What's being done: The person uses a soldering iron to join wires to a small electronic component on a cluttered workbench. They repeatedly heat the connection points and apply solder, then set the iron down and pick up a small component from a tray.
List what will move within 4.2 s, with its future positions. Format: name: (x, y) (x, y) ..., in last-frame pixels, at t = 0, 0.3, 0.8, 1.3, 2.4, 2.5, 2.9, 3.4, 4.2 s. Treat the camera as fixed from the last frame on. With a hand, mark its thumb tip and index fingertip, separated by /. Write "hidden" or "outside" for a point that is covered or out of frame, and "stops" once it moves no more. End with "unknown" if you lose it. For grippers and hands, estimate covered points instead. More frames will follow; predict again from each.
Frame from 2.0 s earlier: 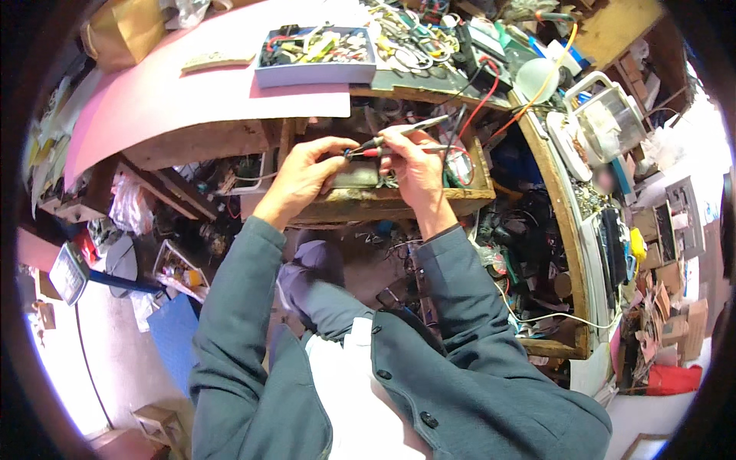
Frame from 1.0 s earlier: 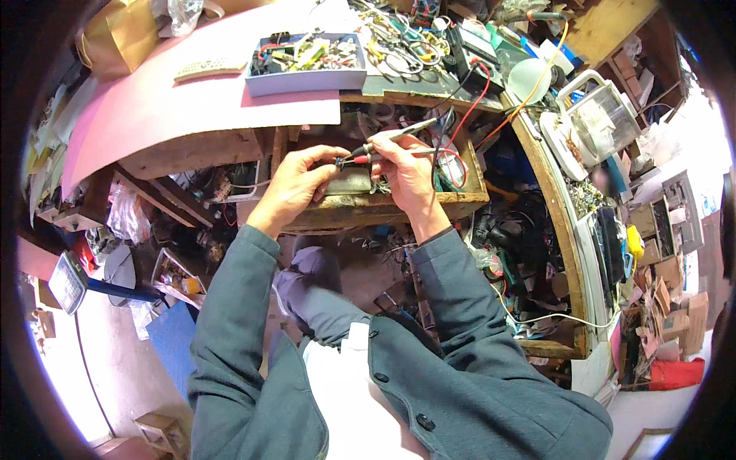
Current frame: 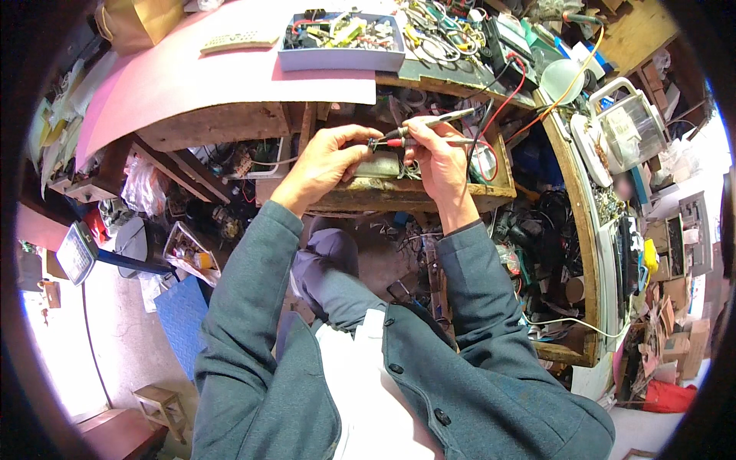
small blue and black electronic component: (373, 144) (373, 144) (372, 134) (369, 132) (370, 131) (376, 131) (373, 126) stops
red and black multimeter probes: (419, 132) (418, 133) (431, 131) (420, 144) (401, 161) (401, 161) (401, 161) hidden hidden
yellow-handled pliers: hidden hidden hidden hidden (429, 8) outside (465, 49) (397, 150) (388, 145)
left hand: (369, 152)/(380, 139) (370, 152)/(381, 139) (372, 142)/(375, 143) (374, 144)/(371, 135) (374, 147)/(369, 140) (377, 146)/(373, 137) (372, 137)/(374, 128) stops
right hand: (417, 126)/(407, 124) (416, 125)/(408, 124) (437, 110)/(430, 121) (419, 162)/(440, 156) (440, 1)/(437, 16) outside/(456, 6) (486, 55)/(477, 61) (399, 174)/(411, 164) (393, 160)/(407, 165)

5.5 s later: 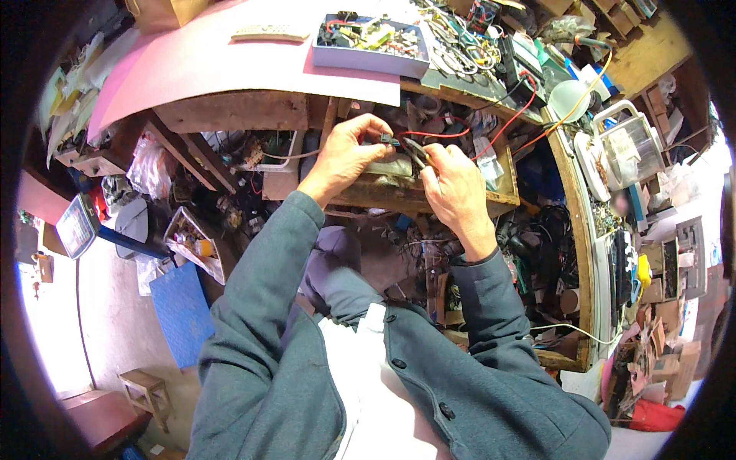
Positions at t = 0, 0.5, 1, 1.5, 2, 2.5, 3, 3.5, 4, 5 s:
right hand: (429, 166)/(431, 154) (433, 168)/(441, 165) (437, 166)/(440, 164) (431, 163)/(432, 163) (435, 165)/(437, 165) (432, 164)/(433, 164) (429, 166)/(431, 164) (435, 164)/(434, 165) (431, 161)/(431, 160) (425, 168)/(444, 172)

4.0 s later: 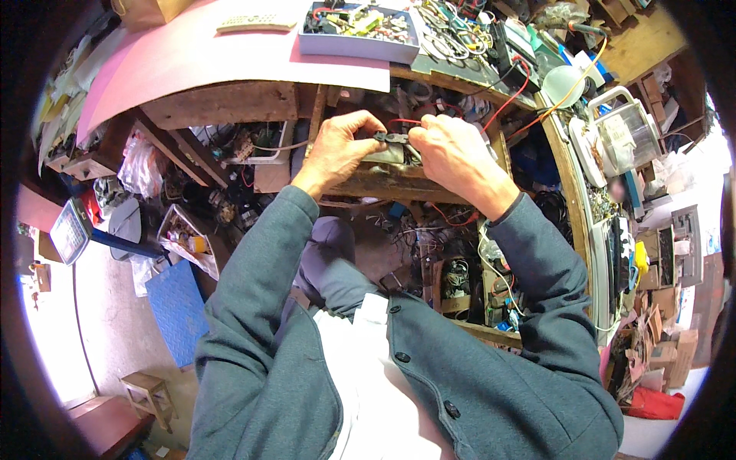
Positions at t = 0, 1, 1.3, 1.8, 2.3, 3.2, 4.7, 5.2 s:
yellow-handled pliers: (405, 139) (415, 138) (411, 171) (407, 183) (406, 142) stops
left hand: (380, 146)/(381, 137) (382, 137)/(381, 127) (383, 136)/(382, 122) (376, 122)/(382, 114) (381, 127)/(386, 123) (379, 130)/(387, 127) (382, 132)/(384, 123) (382, 136)/(382, 126)
right hand: (423, 147)/(424, 146) (418, 154)/(437, 158) (418, 185)/(429, 175) (421, 202)/(426, 195) (415, 163)/(425, 162) (414, 161)/(422, 160) (408, 166)/(423, 163) (404, 170)/(419, 165)

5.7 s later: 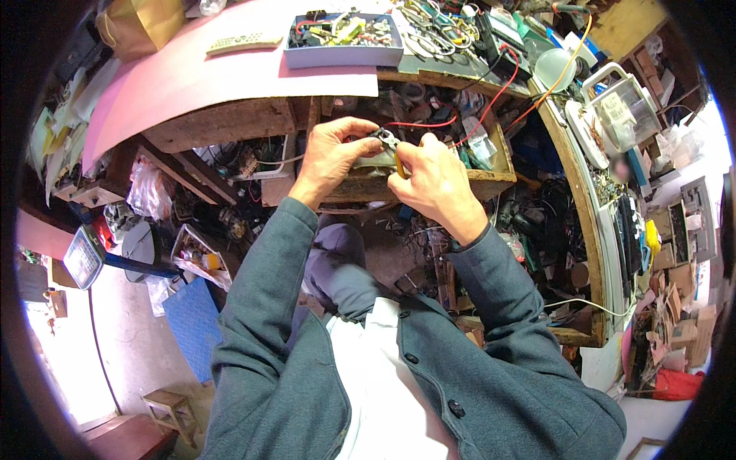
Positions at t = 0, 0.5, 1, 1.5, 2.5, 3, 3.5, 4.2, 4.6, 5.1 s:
yellow-handled pliers: (396, 149) (394, 144) (399, 146) (400, 142) (419, 179) (407, 149) (403, 151) (407, 151) (404, 145) (389, 139)
right hand: (398, 173)/(409, 163) (402, 167)/(410, 162) (398, 165)/(409, 173) (401, 160)/(417, 165) (430, 192)/(438, 185) (417, 169)/(427, 163) (417, 166)/(425, 160) (415, 156)/(424, 158) (404, 162)/(421, 169) (379, 157)/(400, 159)

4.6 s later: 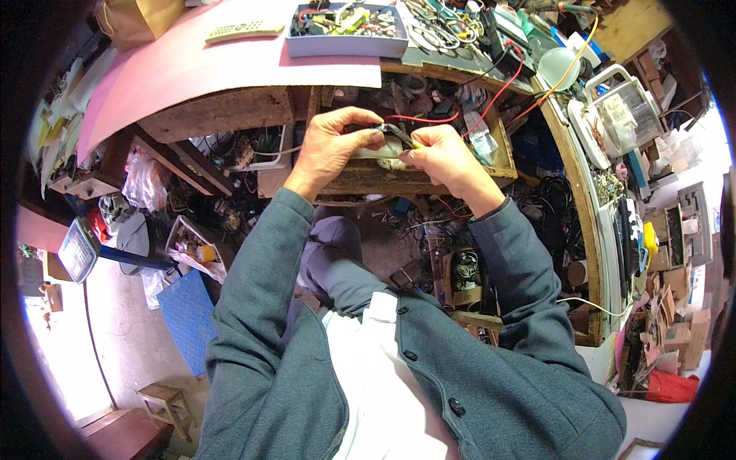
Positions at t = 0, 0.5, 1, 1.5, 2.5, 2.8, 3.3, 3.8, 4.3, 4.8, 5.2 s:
small blue and black electronic component: (382, 128) (375, 118) (367, 113) (377, 121) (378, 130) (377, 129) (381, 125) stops
yellow-handled pliers: (406, 138) (392, 131) (424, 139) (409, 166) (402, 147) (399, 143) (403, 137) (398, 145) stops
left hand: (379, 135)/(382, 123) (371, 125)/(373, 114) (361, 114)/(363, 110) (373, 126)/(374, 118) (376, 138)/(379, 126) stops
right hand: (406, 155)/(422, 163) (381, 150)/(402, 152) (406, 151)/(429, 172) (416, 179)/(428, 174) (401, 160)/(412, 167) (400, 158)/(410, 173) (402, 153)/(411, 167) (394, 164)/(410, 161) (394, 164)/(411, 161) (393, 164)/(408, 162) (399, 158)/(410, 159)

